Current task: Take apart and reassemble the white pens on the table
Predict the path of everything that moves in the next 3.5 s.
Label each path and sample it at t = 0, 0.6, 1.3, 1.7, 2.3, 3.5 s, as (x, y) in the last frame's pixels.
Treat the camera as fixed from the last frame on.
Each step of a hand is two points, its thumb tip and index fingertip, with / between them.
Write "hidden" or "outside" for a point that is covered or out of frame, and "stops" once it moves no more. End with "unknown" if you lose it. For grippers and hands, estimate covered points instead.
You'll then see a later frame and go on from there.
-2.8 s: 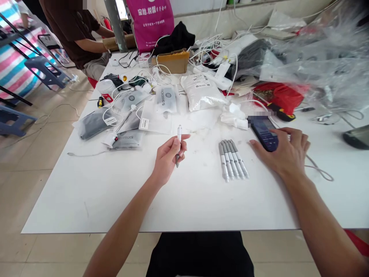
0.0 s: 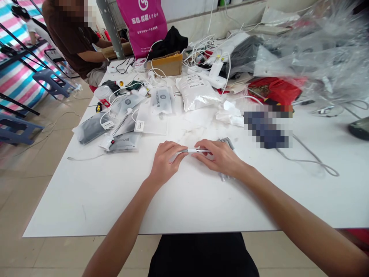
white pen with grey grip: (189, 151) (190, 146) (222, 149) (227, 151) (228, 148) hidden
left hand: (188, 153)/(189, 150) (182, 145)/(181, 147) (183, 146)/(186, 141) (180, 143)/(183, 143) (179, 144)/(183, 144) (233, 187)/(228, 159)
right hand: (195, 154)/(196, 151) (199, 149)/(198, 149) (240, 113)/(239, 129) (249, 118)/(246, 135) (254, 108)/(250, 128) (230, 172)/(233, 151)

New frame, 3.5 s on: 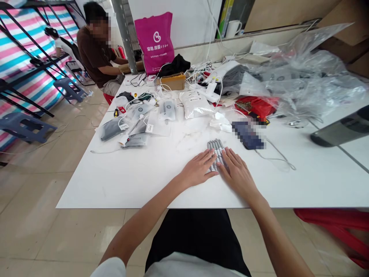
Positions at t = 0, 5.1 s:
left hand: (220, 175)/(218, 155) (179, 135)/(179, 132)

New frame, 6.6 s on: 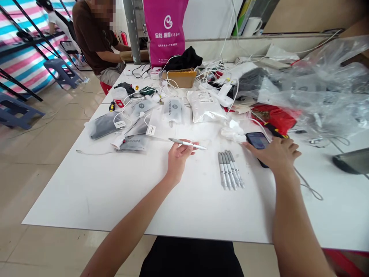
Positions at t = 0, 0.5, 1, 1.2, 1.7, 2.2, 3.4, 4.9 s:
white pen with grey grip: (187, 144) (185, 139) (184, 142) (188, 144) (193, 148) (192, 150) (197, 149) (181, 141)
left hand: (193, 144)/(191, 144) (184, 138)/(183, 135) (180, 136)/(184, 133) (184, 139)/(186, 134) (196, 146)/(190, 148) (190, 141)/(187, 143) (196, 145)/(193, 151) (180, 136)/(181, 140)
right hand: (243, 142)/(271, 139) (248, 144)/(270, 142) (247, 143)/(268, 139) (244, 141)/(270, 139) (208, 154)/(204, 149) (205, 156)/(202, 154) (207, 152)/(204, 152) (210, 151)/(207, 148)

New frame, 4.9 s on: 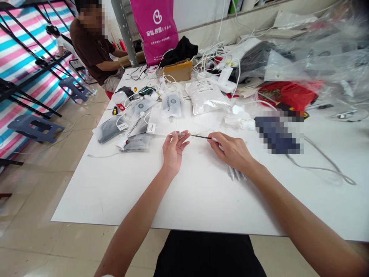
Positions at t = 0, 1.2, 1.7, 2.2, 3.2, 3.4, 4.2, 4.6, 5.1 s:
white pen with grey grip: (179, 135) (182, 137) (183, 137) (192, 140) (182, 137) (183, 137) (175, 134) stops
white pen barrel: (214, 139) (214, 141) (213, 141) (210, 143) (211, 140) (210, 141) (189, 128) (189, 123) (194, 121)
left hand: (177, 130)/(180, 134) (180, 131)/(180, 134) (182, 131)/(182, 134) (197, 139)/(196, 138) (187, 134)/(185, 135) (189, 135)/(187, 136) (177, 131)/(178, 132) stops
right hand: (212, 141)/(209, 139) (212, 141)/(209, 140) (212, 142)/(209, 140) (208, 144)/(205, 142) (210, 142)/(207, 139) (209, 143)/(206, 140) (188, 130)/(187, 129) (183, 126)/(185, 127) (190, 125)/(189, 125)

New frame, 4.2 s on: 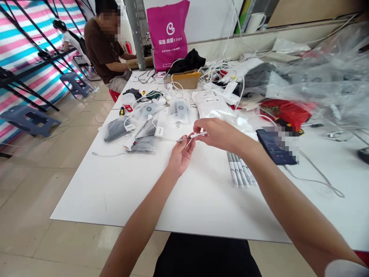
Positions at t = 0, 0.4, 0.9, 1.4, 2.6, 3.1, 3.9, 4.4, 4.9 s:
white pen barrel: (199, 135) (200, 130) (205, 128) (205, 130) (206, 132) (247, 119) hidden hidden hidden
left hand: (187, 136)/(187, 137) (183, 136)/(184, 136) (184, 135)/(185, 136) (185, 135)/(188, 134) (182, 136)/(186, 135) (180, 135)/(183, 134) (182, 135)/(185, 135) (183, 135)/(186, 135) (187, 136)/(189, 137)
right hand: (198, 136)/(197, 135) (195, 132)/(196, 133) (201, 132)/(200, 132) (204, 132)/(198, 132) (207, 133)/(202, 134) (238, 124)/(244, 126) (264, 146)/(284, 146) (263, 143)/(288, 146) (255, 138)/(271, 138)

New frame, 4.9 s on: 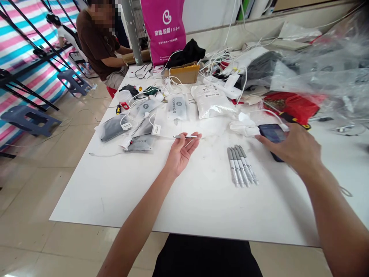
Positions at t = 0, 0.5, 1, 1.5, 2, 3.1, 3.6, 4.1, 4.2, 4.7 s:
white pen with grey grip: (183, 137) (188, 139) (194, 142) (188, 139) stops
white pen barrel: hidden (214, 144) (221, 149) (218, 146) (218, 145) (219, 145) stops
left hand: (184, 134)/(186, 135) (193, 137)/(195, 139) (198, 140)/(199, 141) (190, 136)/(192, 137) stops
right hand: (257, 135)/(274, 134) (206, 144)/(202, 140) (213, 145)/(211, 144) stops

